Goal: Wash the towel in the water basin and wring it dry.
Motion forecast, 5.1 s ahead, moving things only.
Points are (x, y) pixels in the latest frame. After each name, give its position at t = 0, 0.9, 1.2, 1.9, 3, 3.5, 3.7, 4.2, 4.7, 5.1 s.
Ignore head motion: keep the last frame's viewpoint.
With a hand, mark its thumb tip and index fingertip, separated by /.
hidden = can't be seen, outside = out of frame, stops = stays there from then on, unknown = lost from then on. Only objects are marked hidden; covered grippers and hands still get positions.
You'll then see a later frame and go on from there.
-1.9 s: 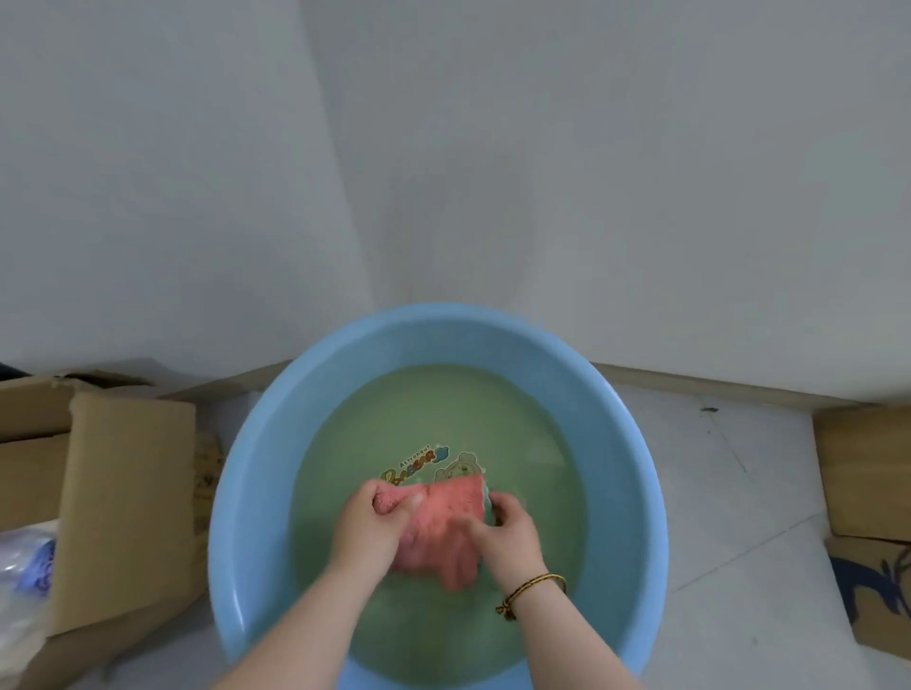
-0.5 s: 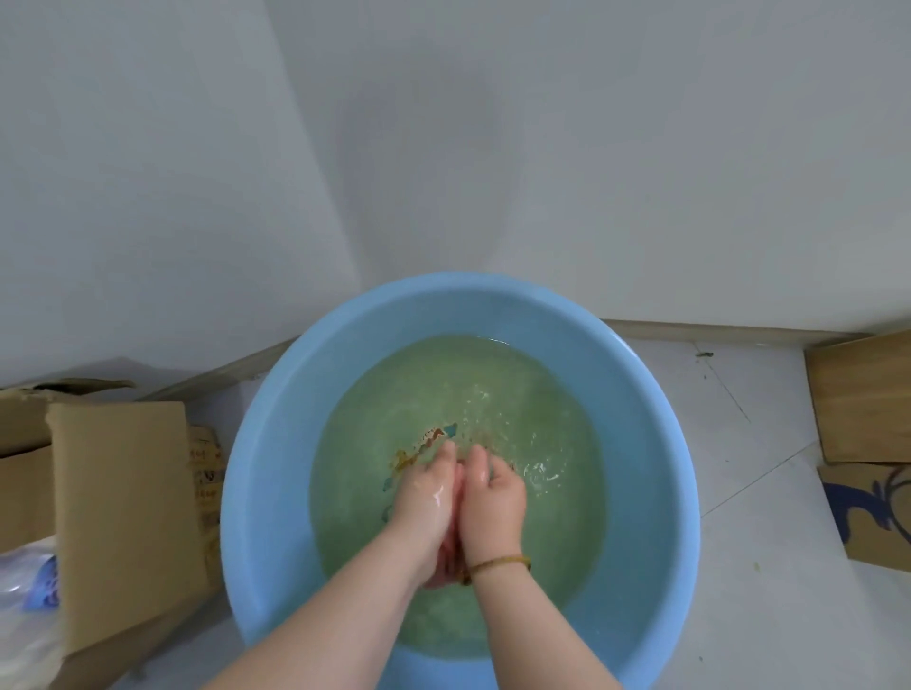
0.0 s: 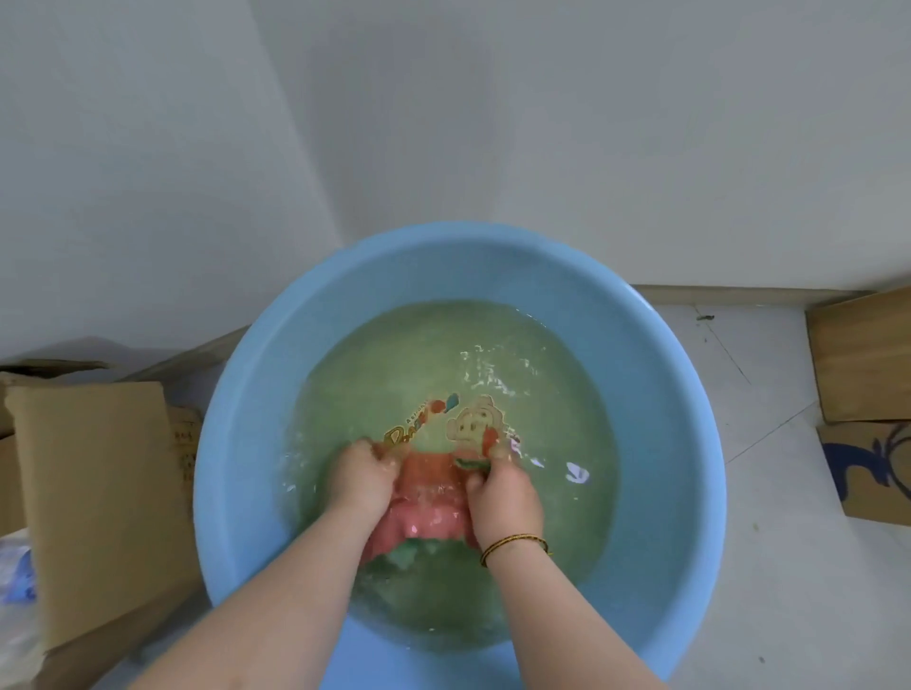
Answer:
pink and green towel: (427, 504) (444, 504) (437, 449) (416, 555) hidden hidden hidden (459, 468) (497, 434) hidden
left hand: (398, 440)/(385, 455) (429, 407)/(483, 423) (451, 416)/(452, 412) (490, 611)/(509, 607) unknown
right hand: (481, 459)/(482, 446) (468, 419)/(464, 450) (425, 532)/(404, 446) (446, 486)/(456, 462) unknown

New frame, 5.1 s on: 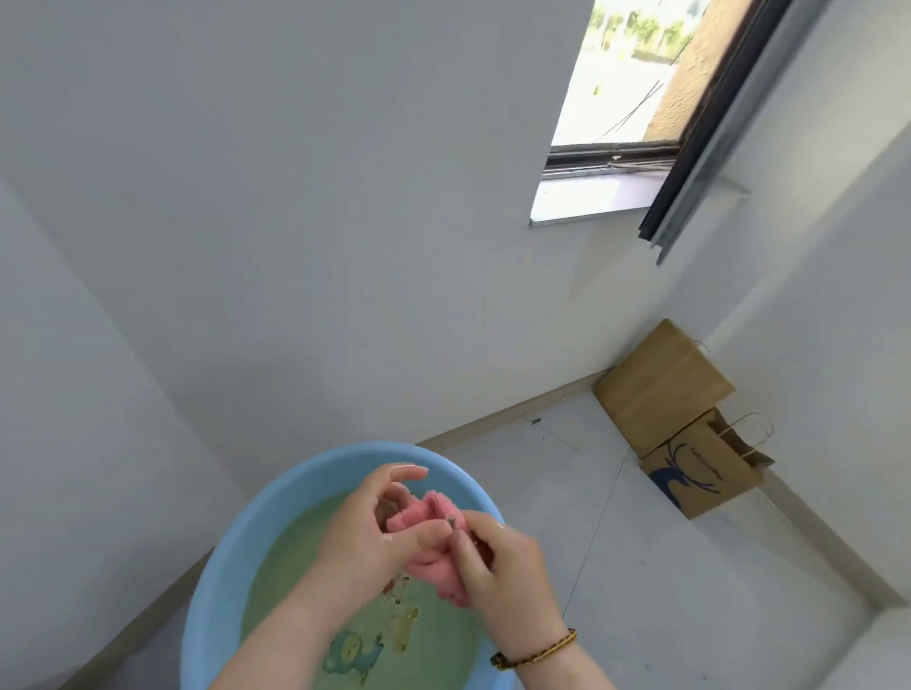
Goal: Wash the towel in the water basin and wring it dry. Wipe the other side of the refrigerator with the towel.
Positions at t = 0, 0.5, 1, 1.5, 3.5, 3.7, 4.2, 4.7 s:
pink and green towel: (431, 545) (859, 685) outside hidden hidden hidden hidden hidden
left hand: (451, 529)/(434, 484) (901, 680)/(833, 632) outside unknown
right hand: (447, 530)/(425, 517) (883, 582)/outside outside unknown

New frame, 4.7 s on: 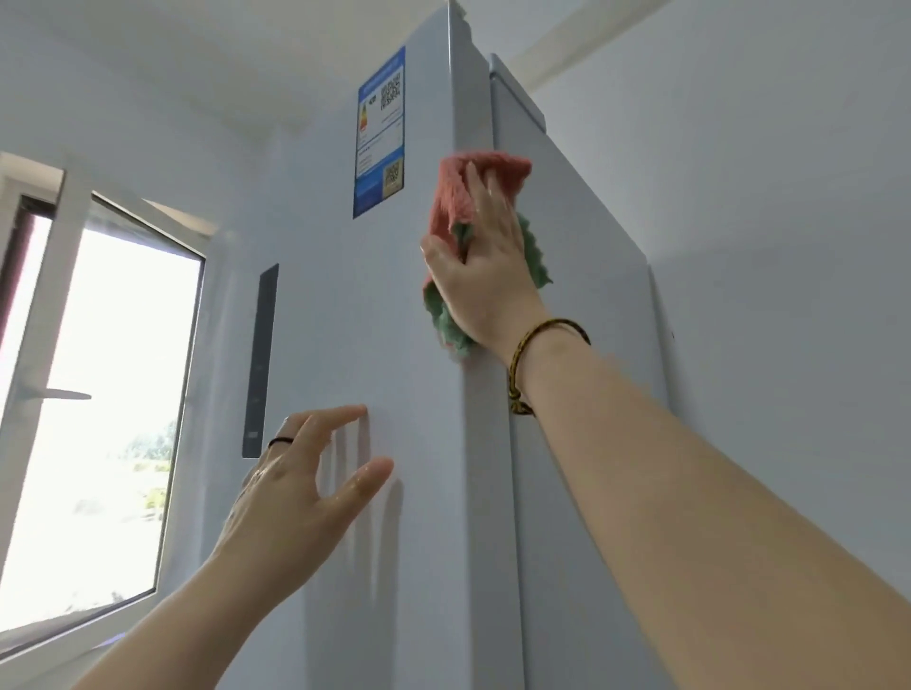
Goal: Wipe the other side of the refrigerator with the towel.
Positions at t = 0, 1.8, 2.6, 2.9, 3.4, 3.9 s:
pink and green towel: (470, 228) outside outside outside outside outside
left hand: (409, 453)/(374, 404) (391, 466)/(363, 398) outside outside outside outside
right hand: (427, 231)/(467, 157) outside/(481, 536) outside outside outside outside

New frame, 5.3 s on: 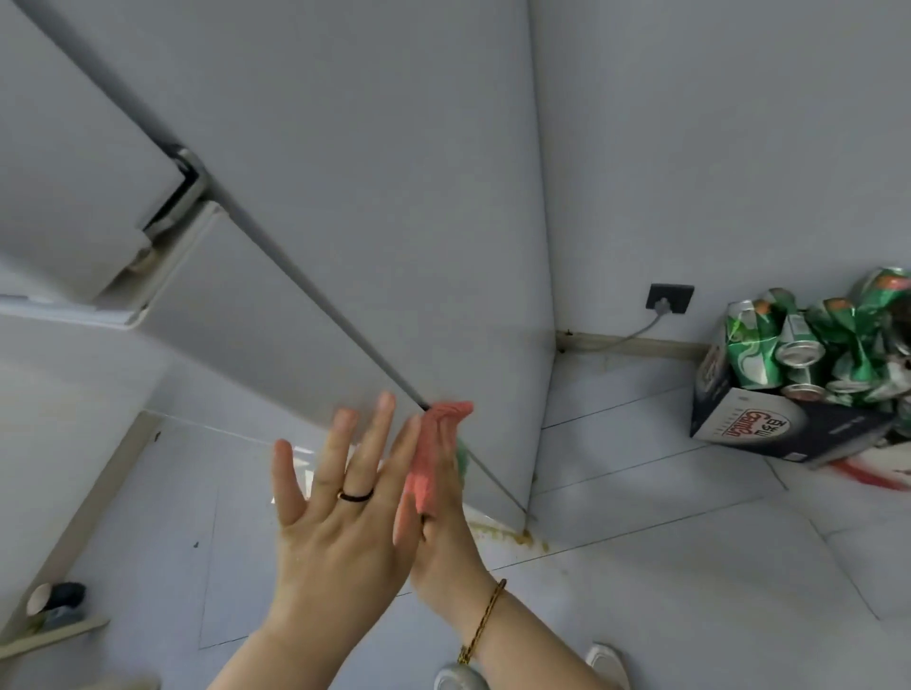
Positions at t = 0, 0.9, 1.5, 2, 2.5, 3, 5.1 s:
pink and green towel: (433, 452) (434, 373) (438, 418) (453, 476) (441, 471) (452, 462) (513, 526)
left hand: (402, 472)/(414, 401) (372, 467)/(392, 398) (352, 473)/(382, 402) (349, 484)/(385, 407) (378, 538)/(348, 461) (403, 522)/(375, 471) (490, 559)/(476, 522)
right hand: (391, 465)/(435, 401) (404, 410)/(435, 328) (403, 441)/(443, 368) (428, 503)/(443, 428) (416, 504)/(422, 433) (436, 491)/(433, 467) (504, 514)/(507, 488)

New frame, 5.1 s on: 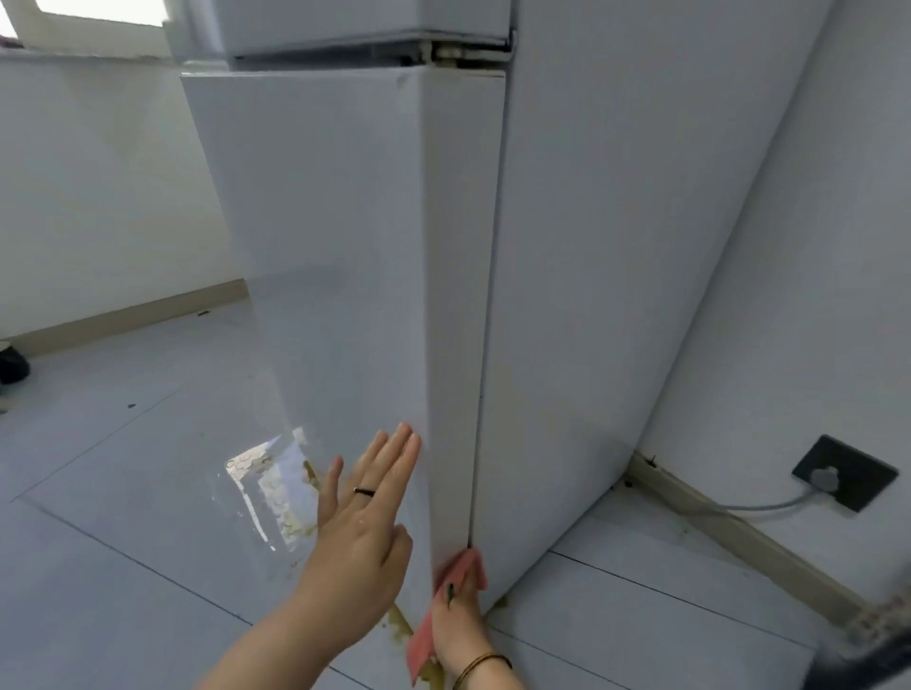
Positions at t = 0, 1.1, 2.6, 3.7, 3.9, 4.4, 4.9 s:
pink and green towel: (448, 598) (459, 608) hidden outside outside outside outside
left hand: (394, 527)/(424, 422) (446, 514)/(434, 443) unknown
right hand: (449, 564)/(476, 539) (436, 618)/(484, 582) unknown

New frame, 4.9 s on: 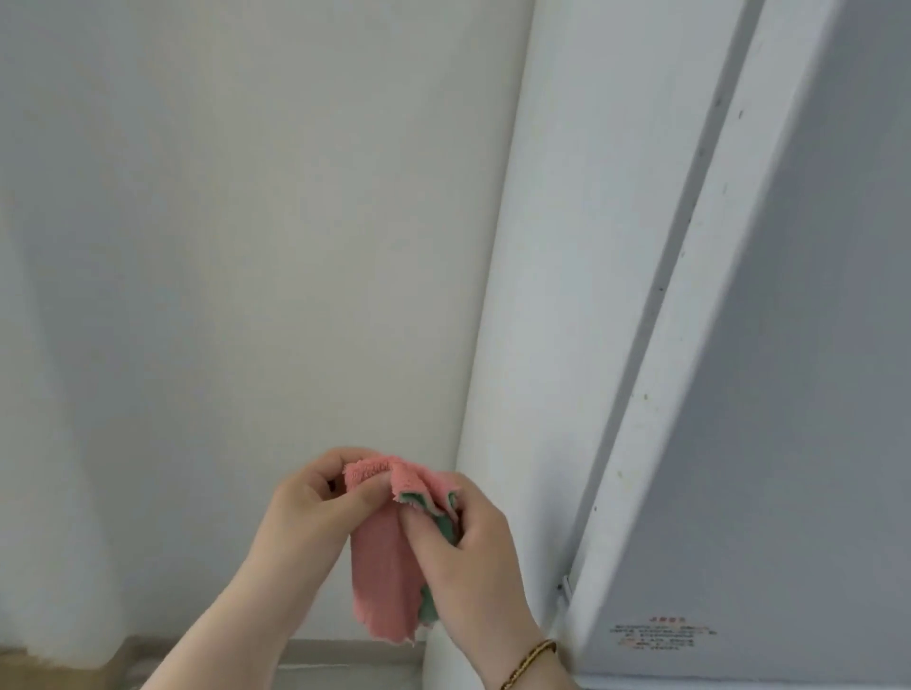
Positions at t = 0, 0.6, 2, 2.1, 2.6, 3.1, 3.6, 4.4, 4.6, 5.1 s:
pink and green towel: (396, 543) (425, 450) (665, 166) (722, 6) outside outside outside (633, 349) (638, 344) (642, 342)
left hand: (407, 479)/(405, 475) (442, 407)/(459, 409) (559, 199)/(631, 114) (599, 186)/(649, 107) (589, 101)/(662, 5) (566, 95)/outside (584, 102)/outside (647, 158)/(645, 34) (619, 225)/(618, 117) (585, 350)/(572, 238)
right hand: (390, 490)/(391, 491) (450, 431)/(431, 410) (635, 273)/(676, 99) (693, 115)/outside outside unknown

